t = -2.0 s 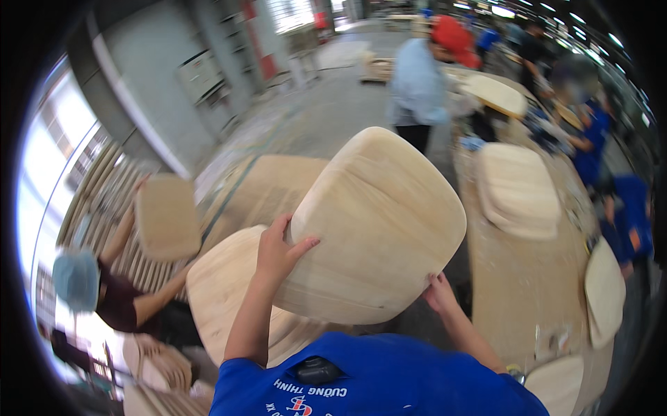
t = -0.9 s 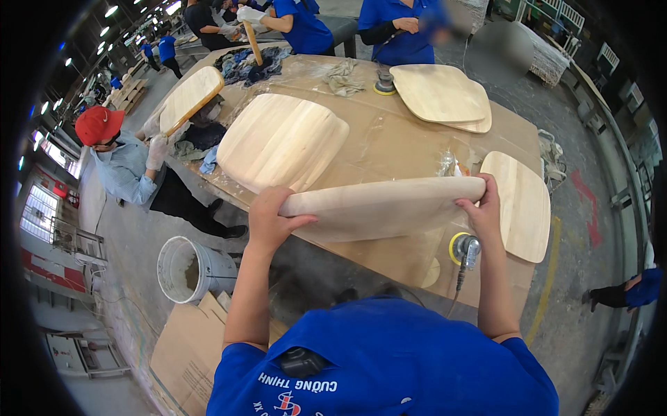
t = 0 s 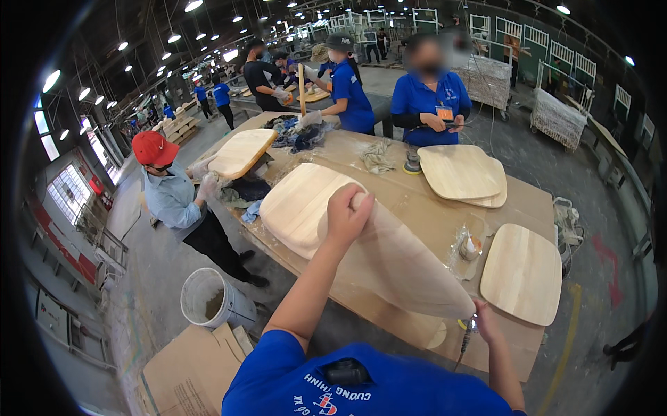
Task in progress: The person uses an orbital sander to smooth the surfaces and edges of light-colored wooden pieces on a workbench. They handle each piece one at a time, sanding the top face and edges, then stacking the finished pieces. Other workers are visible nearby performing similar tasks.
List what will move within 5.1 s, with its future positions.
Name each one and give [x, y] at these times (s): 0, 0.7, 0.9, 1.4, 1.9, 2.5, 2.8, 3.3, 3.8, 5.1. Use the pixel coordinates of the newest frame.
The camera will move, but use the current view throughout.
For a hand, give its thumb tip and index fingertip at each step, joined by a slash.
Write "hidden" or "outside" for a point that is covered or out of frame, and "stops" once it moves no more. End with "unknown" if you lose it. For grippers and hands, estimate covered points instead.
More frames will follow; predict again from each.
light wooden chair seat panel: [401, 262] [412, 265] [416, 262] [421, 272] [418, 253] [414, 257] [412, 249] [409, 248] [392, 259] [392, 283]
orbital sander with yellow pad: [469, 323] [487, 299] [518, 279] [466, 255] [448, 273] [454, 268] [443, 270] [439, 283] [495, 328] [465, 317]
left hand: [370, 198]/[362, 200] [414, 187]/[405, 195] [419, 181]/[410, 188] [441, 187]/[428, 194] [439, 177]/[428, 184] [417, 172]/[408, 181] [414, 169]/[406, 177] [405, 165]/[401, 171] [360, 167]/[356, 179] [317, 259]/[321, 254]
right hand: [470, 307]/[469, 299] [487, 307]/[500, 285] [511, 307]/[525, 276] [463, 283]/[462, 245] [438, 303]/[431, 272] [449, 297]/[463, 256] [429, 296]/[437, 266] [434, 314]/[443, 283] [488, 342]/[507, 321] [438, 313]/[449, 309]

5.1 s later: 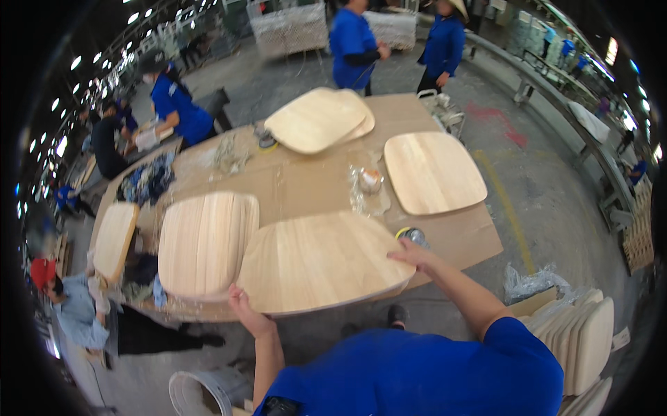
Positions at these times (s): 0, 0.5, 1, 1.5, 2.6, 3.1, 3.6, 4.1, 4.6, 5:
orbital sander with yellow pad: [412, 239] [412, 239] [407, 243] [408, 243] [409, 244] [410, 243] [354, 258] [288, 254] [289, 257] [301, 282]
left hand: [245, 297]/[245, 289] [308, 320]/[291, 308] [378, 274]/[375, 255] [366, 227]/[351, 214] [291, 269]/[270, 266] [332, 222]/[313, 211] [320, 306]/[304, 290] [300, 320]/[279, 315] [300, 319]/[279, 313] [295, 318]/[278, 313]
right hand: [387, 257]/[392, 245] [396, 275]/[397, 257] [410, 251]/[410, 228] [412, 253]/[406, 232] [414, 251]/[411, 231] [416, 249]/[414, 228] [371, 266]/[350, 254] [301, 256]/[283, 247] [304, 261]/[284, 249] [317, 285]/[296, 277]

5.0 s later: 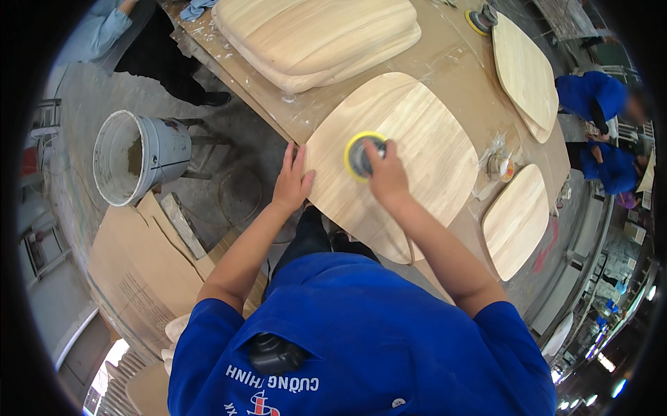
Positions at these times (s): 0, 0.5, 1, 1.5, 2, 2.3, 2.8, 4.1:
orbital sander with yellow pad: [366, 155] [320, 166] [394, 92] [458, 138] [465, 173] [429, 224] [438, 196] [420, 233]
left hand: [311, 170]/[302, 146] [266, 152]/[288, 160] [298, 173]/[296, 168] [296, 172]/[295, 171] [293, 167]/[291, 166] [291, 166]/[290, 166] [291, 164]/[291, 164] [283, 153]/[281, 153]
right hand: [371, 172]/[366, 143] [323, 178]/[306, 162] [397, 101]/[399, 76] [454, 144]/[470, 124] [460, 184]/[473, 163] [425, 241]/[430, 220] [439, 210]/[443, 187] [408, 246]/[419, 224]

